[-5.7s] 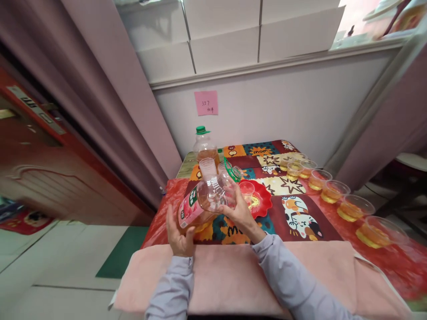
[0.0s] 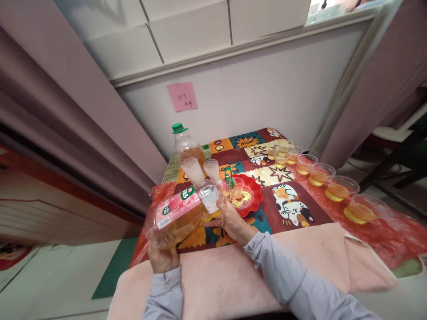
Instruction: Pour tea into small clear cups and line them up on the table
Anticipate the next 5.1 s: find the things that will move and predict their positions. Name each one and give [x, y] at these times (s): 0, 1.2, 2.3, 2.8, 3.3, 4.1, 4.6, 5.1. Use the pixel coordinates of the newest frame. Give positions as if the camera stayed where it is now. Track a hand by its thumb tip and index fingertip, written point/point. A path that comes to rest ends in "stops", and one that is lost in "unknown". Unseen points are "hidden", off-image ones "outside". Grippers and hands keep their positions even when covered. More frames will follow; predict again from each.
right hand: [217, 197]/[213, 190] [217, 197]/[213, 189] [217, 196]/[213, 189] [216, 196]/[213, 190] [216, 197]/[212, 193] [216, 197]/[211, 191] [208, 201]/[221, 180] [187, 209]/[207, 178]

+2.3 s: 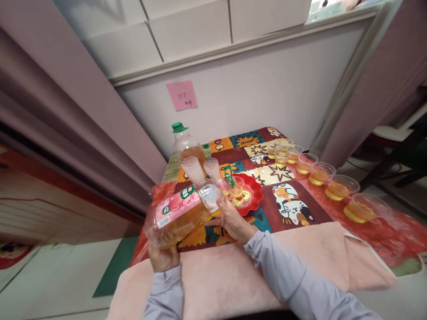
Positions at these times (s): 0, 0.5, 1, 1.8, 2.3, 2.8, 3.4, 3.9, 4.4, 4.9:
open tea bottle with pink label and green handle: [187, 212] [187, 211] [188, 212] [186, 211] [188, 206] [184, 207] [187, 203] [181, 203] [177, 203] hidden
small clear plastic cup: [236, 188] [236, 188] [236, 188] [236, 188] [236, 188] [236, 188] [232, 192] [233, 189] [283, 156] [287, 159]
right hand: [216, 195]/[213, 188] [216, 195]/[213, 189] [216, 196]/[212, 192] [216, 196]/[211, 190] [208, 200]/[221, 179] [187, 208]/[207, 177] [215, 186]/[222, 168] [228, 189]/[231, 176] [276, 167]/[279, 144] [283, 166]/[286, 147]

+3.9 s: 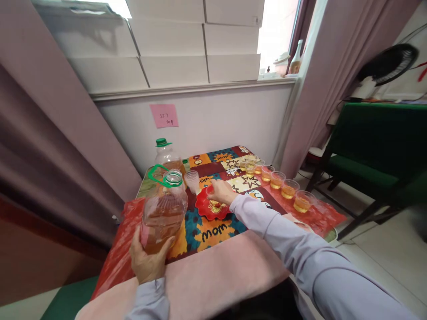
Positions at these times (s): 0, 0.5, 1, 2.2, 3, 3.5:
small clear plastic cup: [213, 196] [251, 167] [255, 171] [258, 177] stops
small clear plastic cup: [192, 180] [192, 180] [192, 180] [194, 183] [216, 197] [215, 201]
right hand: [209, 197]/[211, 185] [247, 177]/[247, 158] [253, 176]/[254, 161] [196, 182]/[196, 185] [218, 195]/[219, 197] [212, 204]/[213, 189]

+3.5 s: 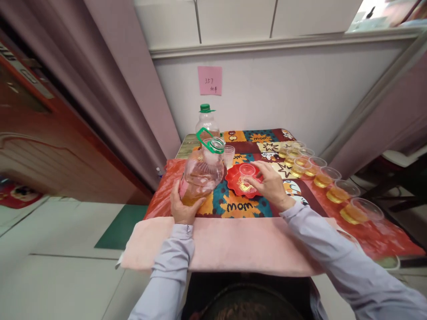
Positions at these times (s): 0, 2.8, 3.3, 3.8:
left hand: [203, 196]/[178, 180] [176, 181]/[176, 173] [182, 184]/[180, 177] [180, 184]/[178, 179]
right hand: [244, 178]/[247, 164] [234, 163]/[228, 161] unknown

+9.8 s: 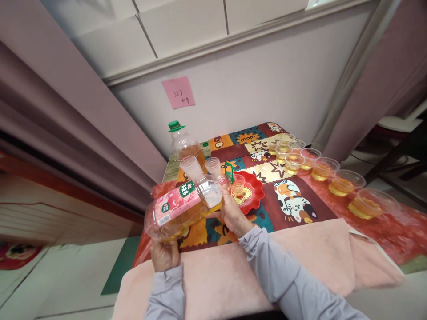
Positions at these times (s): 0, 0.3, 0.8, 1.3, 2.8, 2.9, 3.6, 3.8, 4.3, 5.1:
open tea bottle with pink label and green handle: [186, 207] [186, 207] [186, 207] [186, 208] [189, 203] [182, 207] [178, 206] stops
small clear plastic cup: [238, 187] [238, 187] [238, 187] [238, 187] [238, 187] [238, 187] [232, 191] [236, 187] [249, 171] [307, 169]
left hand: [156, 224]/[157, 210] [155, 223]/[156, 212] [157, 223]/[156, 212] [157, 223]/[156, 211] [153, 230]/[170, 211] unknown
right hand: [223, 184]/[210, 186] [223, 183]/[210, 186] [223, 184]/[210, 187] [223, 184]/[210, 187] [202, 189]/[206, 178] [195, 191]/[202, 179] [220, 187]/[226, 172] [229, 192]/[235, 176] [245, 175]/[251, 167] [299, 175]/[308, 166]

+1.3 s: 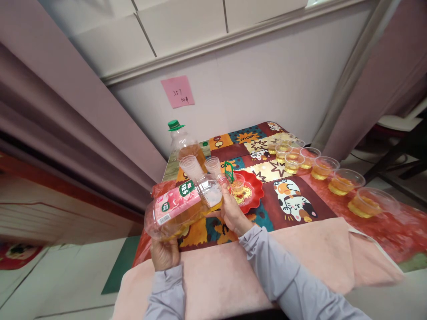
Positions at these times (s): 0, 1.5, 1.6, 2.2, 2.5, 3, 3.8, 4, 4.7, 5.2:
open tea bottle with pink label and green handle: [186, 207] [188, 203] [182, 206] [178, 205] [176, 208] [174, 207] [178, 206] [176, 207] [178, 206] [180, 206]
small clear plastic cup: [238, 187] [238, 187] [238, 187] [232, 190] [236, 187] [249, 170] [307, 168] [305, 168] [303, 177] [303, 177]
left hand: [157, 222]/[156, 211] [152, 229]/[170, 210] unknown
right hand: [223, 183]/[210, 186] [202, 188]/[206, 177] [195, 190]/[202, 178] [220, 186]/[226, 171] [229, 191]/[235, 175] [245, 174]/[251, 166] [299, 174]/[308, 165] [299, 174]/[309, 166] [212, 171]/[211, 169] [211, 168]/[212, 169]

